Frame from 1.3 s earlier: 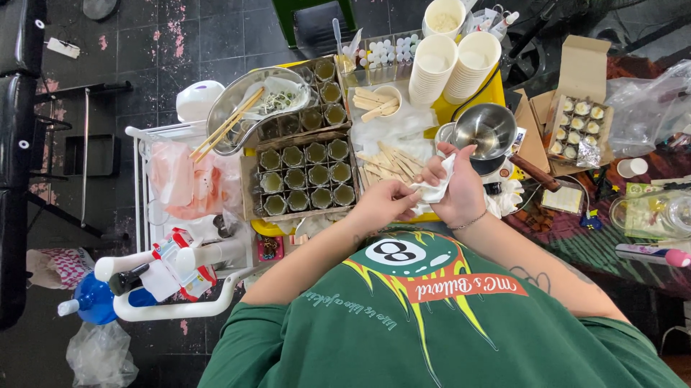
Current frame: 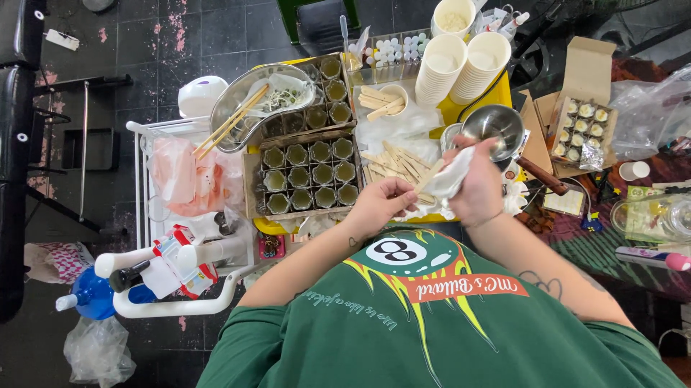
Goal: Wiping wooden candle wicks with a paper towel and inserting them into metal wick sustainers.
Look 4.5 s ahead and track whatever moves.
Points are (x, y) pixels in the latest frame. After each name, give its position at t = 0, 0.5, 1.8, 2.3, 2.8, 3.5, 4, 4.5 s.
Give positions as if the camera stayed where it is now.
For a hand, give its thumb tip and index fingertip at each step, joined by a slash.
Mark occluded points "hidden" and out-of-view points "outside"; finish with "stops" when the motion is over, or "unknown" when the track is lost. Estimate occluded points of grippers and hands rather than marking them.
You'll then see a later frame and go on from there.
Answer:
white paper towel: (450, 176) (426, 177) (442, 199) (443, 199) (449, 197) (447, 197) (448, 196) (446, 204)
single wooden wick: (429, 176) (403, 164) hidden hidden hidden hidden hidden hidden
small bunch of wooden wicks: (379, 102) (379, 102) (372, 101) (371, 100) (375, 88) (370, 95) stops
left hand: (413, 196)/(413, 195) (420, 205)/(398, 156) (382, 105)/(349, 86) (385, 99)/(346, 93) (375, 79)/(374, 70) (360, 72)/(357, 67) (359, 90)/(343, 84) (389, 181)/(391, 171)
right hand: (492, 138)/(456, 142) (458, 154)/(415, 163) (455, 168)/(419, 179) (460, 168)/(422, 180) (462, 168)/(425, 181) (457, 169)/(424, 185) (458, 167)/(424, 183) (472, 163)/(433, 175)

